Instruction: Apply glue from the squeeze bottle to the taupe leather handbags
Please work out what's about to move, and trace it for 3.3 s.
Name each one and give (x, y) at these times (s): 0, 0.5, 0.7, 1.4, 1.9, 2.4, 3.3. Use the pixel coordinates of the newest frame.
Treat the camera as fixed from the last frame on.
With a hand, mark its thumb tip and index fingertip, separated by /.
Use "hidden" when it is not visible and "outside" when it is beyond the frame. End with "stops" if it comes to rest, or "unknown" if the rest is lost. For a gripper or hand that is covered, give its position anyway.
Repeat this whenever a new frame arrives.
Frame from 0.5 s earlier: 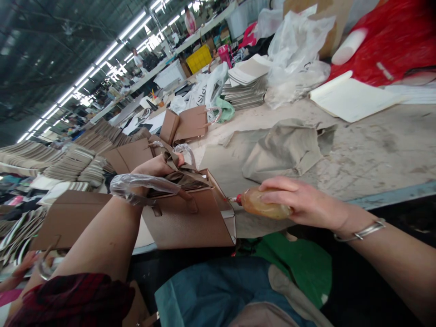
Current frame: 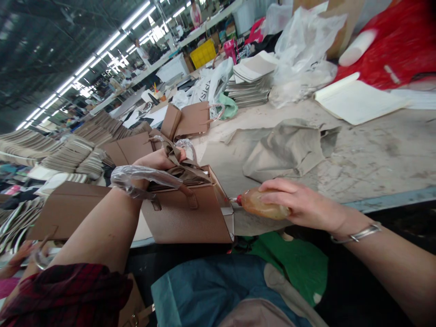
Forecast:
amber glue squeeze bottle: (263, 204) (262, 214) (263, 211) (266, 216) (264, 211) (266, 211) (268, 219)
taupe leather handbag: (188, 210) (187, 211) (189, 213) (189, 216) (190, 223) stops
right hand: (283, 206)/(258, 204) (280, 213)/(258, 212) (280, 212)/(259, 207) (281, 218)/(262, 210) (281, 216)/(261, 206) (285, 216)/(264, 207) (283, 219)/(264, 214)

